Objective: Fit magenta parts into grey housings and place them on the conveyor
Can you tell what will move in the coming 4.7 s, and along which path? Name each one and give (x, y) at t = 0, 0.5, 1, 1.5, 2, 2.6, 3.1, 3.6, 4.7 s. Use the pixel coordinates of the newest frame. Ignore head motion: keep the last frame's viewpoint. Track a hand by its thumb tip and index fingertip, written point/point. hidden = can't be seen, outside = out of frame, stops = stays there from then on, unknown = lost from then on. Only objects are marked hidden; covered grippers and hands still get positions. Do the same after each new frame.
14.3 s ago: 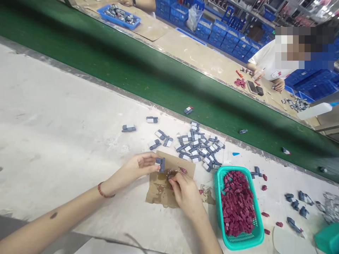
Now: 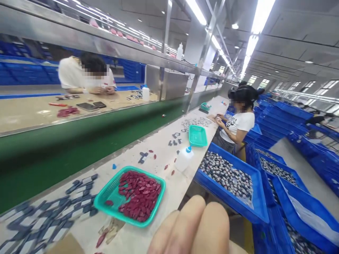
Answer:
small magenta part: hidden hidden hidden hidden hidden (74, 249) outside outside outside

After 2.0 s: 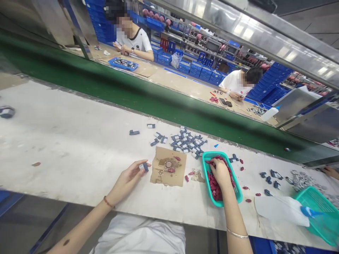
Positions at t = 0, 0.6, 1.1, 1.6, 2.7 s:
grey housing with white label: (144, 167) (142, 166) (156, 164) (158, 164) (161, 165)
small magenta part: hidden (199, 175) (181, 162) (179, 160) (173, 160)
left hand: (145, 168)/(147, 162) (146, 169)/(146, 164) (160, 161)/(161, 162) (161, 161)/(162, 163) (160, 166)/(163, 165)
right hand: (211, 164)/(208, 162) (201, 173)/(195, 173) (182, 158)/(177, 160) (179, 158)/(180, 161) (175, 160)/(174, 163)

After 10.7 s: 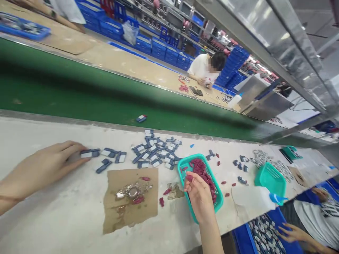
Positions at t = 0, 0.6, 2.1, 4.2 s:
grey housing with white label: (92, 147) (96, 176) (114, 199) hidden
small magenta part: (188, 177) (150, 172) (136, 180) hidden
right hand: (192, 178)/(187, 173) (149, 169)/(149, 175) (138, 177)/(137, 183) unknown

